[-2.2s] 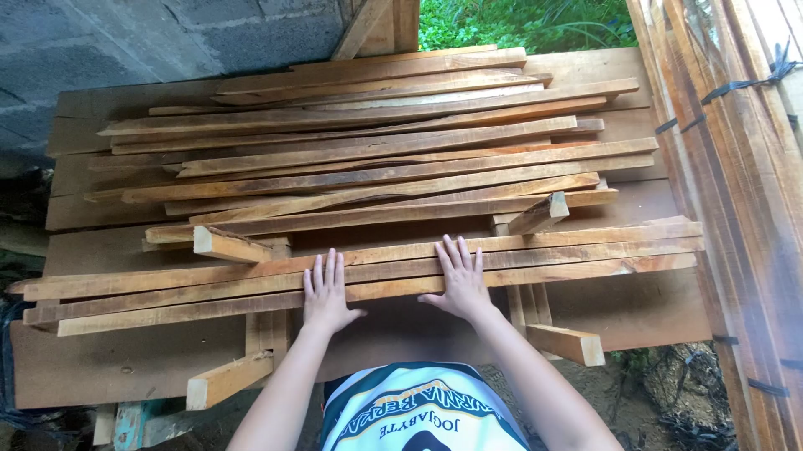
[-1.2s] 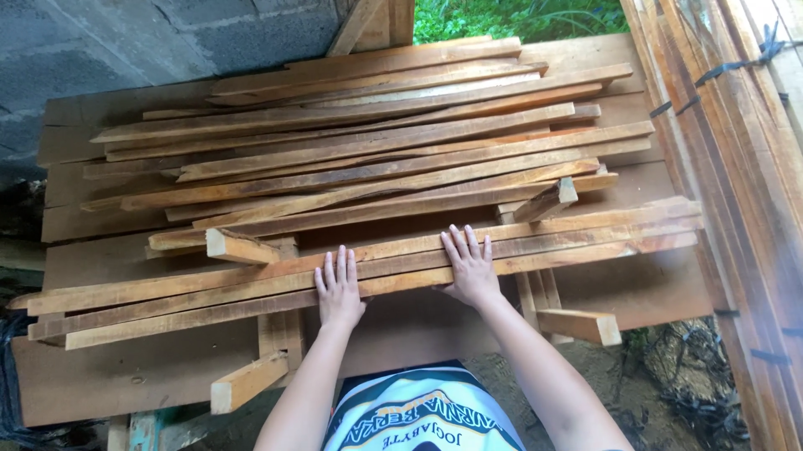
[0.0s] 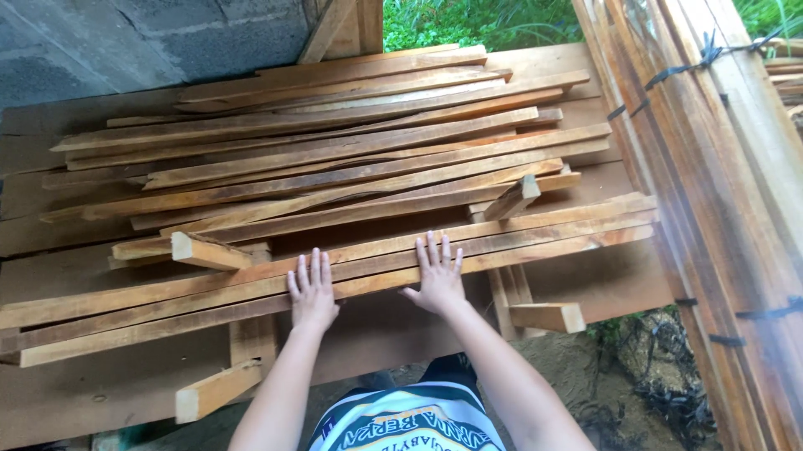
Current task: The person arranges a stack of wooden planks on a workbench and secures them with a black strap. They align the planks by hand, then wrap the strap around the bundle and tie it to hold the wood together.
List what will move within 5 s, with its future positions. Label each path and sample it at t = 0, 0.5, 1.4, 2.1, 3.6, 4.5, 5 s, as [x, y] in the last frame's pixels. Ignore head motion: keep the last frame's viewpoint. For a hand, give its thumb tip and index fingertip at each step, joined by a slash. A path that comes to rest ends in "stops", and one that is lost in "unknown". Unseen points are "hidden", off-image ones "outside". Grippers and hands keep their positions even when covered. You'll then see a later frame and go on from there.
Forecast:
stack of long wooden planks: [354, 268] [359, 264] [374, 262] [370, 260] [400, 253] [422, 248] [412, 248]
left hand: [331, 308]/[322, 255] [385, 284]/[344, 238] [473, 268]/[431, 239] [471, 268]/[430, 238] [495, 270]/[454, 234] [449, 277]/[399, 244] [546, 249]/[524, 216]
right hand: [404, 293]/[419, 240] [434, 267]/[437, 235] [515, 261]/[519, 224] [512, 261]/[517, 223] [612, 213]/[620, 205] [614, 208]/[606, 206] [612, 208]/[621, 200]

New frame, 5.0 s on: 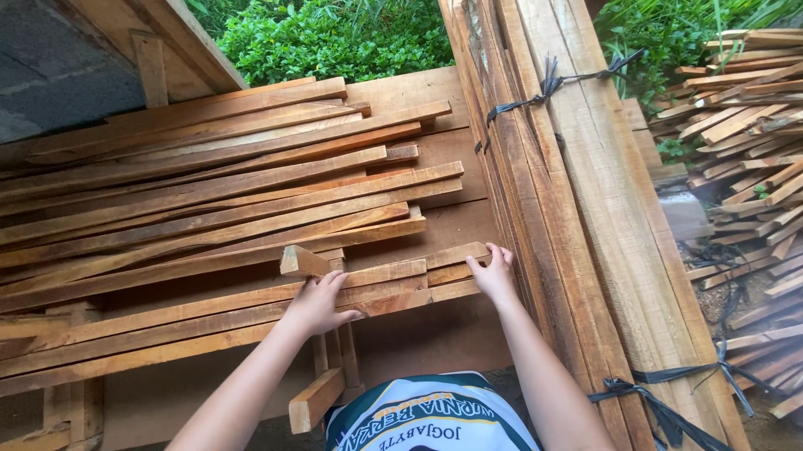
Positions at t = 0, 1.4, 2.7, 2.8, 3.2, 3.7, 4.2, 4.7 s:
stack of long wooden planks: [186, 328] [201, 319] [198, 321] [197, 323] [196, 326] [195, 330] [198, 323] [198, 321]
left hand: [358, 317]/[347, 276] [387, 316]/[386, 258] stops
right hand: [465, 259]/[485, 247] [415, 281]/[430, 259] [424, 301]/[422, 291] [431, 297]/[430, 289] [483, 270]/[481, 269] [476, 259]/[463, 263] [478, 265]/[463, 265] [453, 247]/[438, 253]

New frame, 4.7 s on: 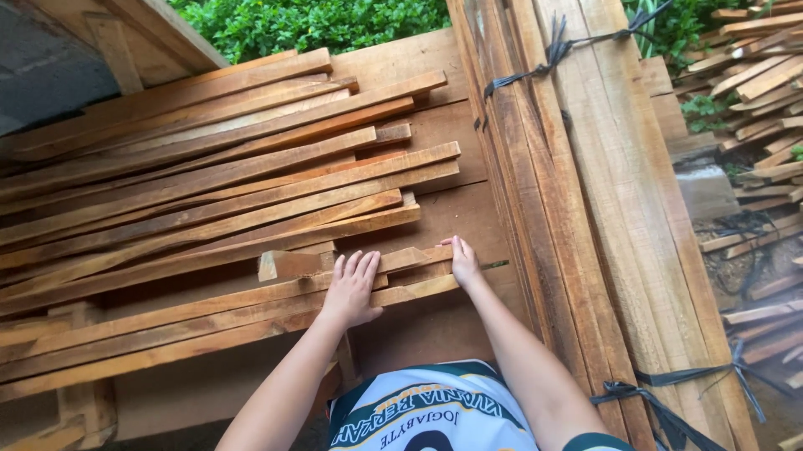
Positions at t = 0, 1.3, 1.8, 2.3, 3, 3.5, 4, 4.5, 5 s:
stack of long wooden planks: [188, 328] [184, 323] [179, 323] [182, 322] [182, 324] [184, 318] [170, 329] stops
left hand: [379, 313]/[375, 254] [385, 311]/[375, 250] [386, 279]/[375, 252] [387, 271]/[382, 254] [421, 265]/[416, 248] [365, 256]/[365, 245] [351, 284]/[349, 262] [354, 282]/[350, 262] [360, 276]/[350, 261]
right hand: [454, 236]/[439, 243] [447, 240]/[428, 251] [447, 235]/[429, 246] [461, 230]/[428, 244] [459, 229]/[433, 235] [461, 240]/[456, 249] [383, 279]/[384, 277] [375, 282]/[381, 280] [411, 272]/[420, 267]

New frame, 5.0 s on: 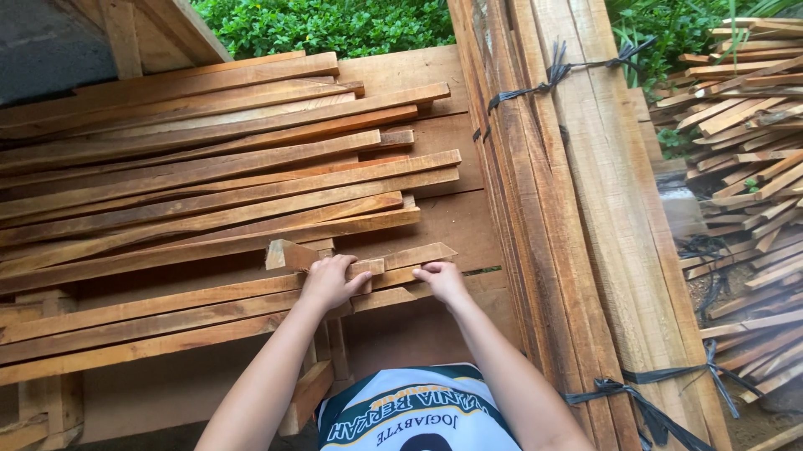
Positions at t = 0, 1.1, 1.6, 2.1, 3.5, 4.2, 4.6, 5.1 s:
left hand: [365, 274]/[354, 260] [372, 294]/[359, 260] [372, 294]/[358, 261] [373, 294]/[360, 262] [369, 281]/[356, 261] stops
right hand: [413, 273]/[421, 269] [448, 230]/[425, 243] [440, 232]/[427, 243] [467, 238]/[452, 245] [481, 250]/[468, 258] [446, 235]/[442, 254] [455, 232]/[434, 242] [444, 238]/[437, 244]

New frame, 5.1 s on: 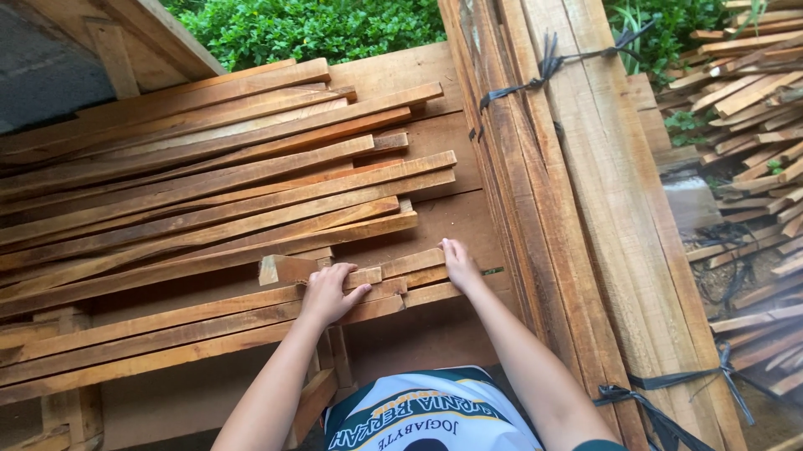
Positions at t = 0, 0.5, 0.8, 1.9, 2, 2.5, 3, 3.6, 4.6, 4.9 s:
right hand: [443, 242]/[436, 247] [382, 315]/[381, 293] [413, 306]/[412, 288] [450, 250]/[446, 250] [452, 250]/[446, 251] [397, 280]/[407, 286] [391, 284]/[402, 284] [408, 278]/[412, 272] [436, 244]/[423, 245] [435, 240]/[419, 244]

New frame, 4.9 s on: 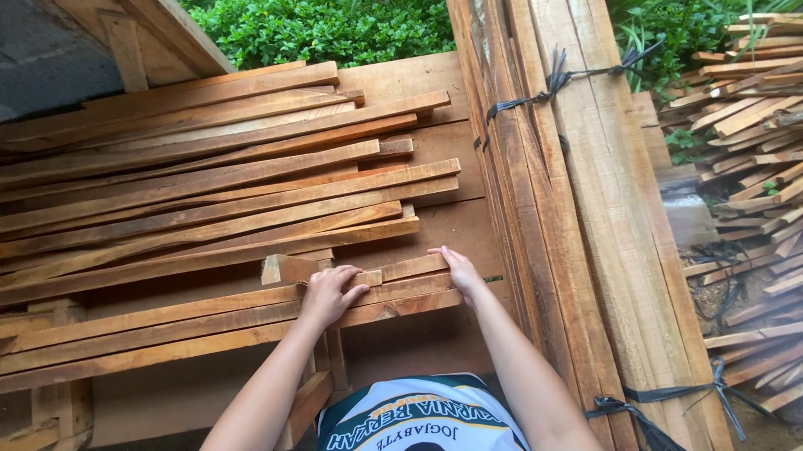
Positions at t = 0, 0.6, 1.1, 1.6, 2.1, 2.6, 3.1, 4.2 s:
stack of long wooden planks: [171, 326] [170, 328] [173, 326] [174, 323] [141, 343] [152, 344] [155, 345] [137, 349]
left hand: [364, 288]/[360, 273] [418, 277]/[413, 263] [436, 275]/[432, 257] [421, 279]/[418, 261] [296, 315]/[291, 298] [213, 364]/[192, 300] [217, 366]/[197, 304] [131, 376]/[128, 318]
right hand: [440, 249]/[423, 252] [455, 242]/[427, 252] [450, 240]/[427, 249] [448, 242]/[437, 248] [321, 323]/[324, 295] [311, 347]/[318, 286] [315, 351]/[325, 288] [155, 384]/[138, 322]

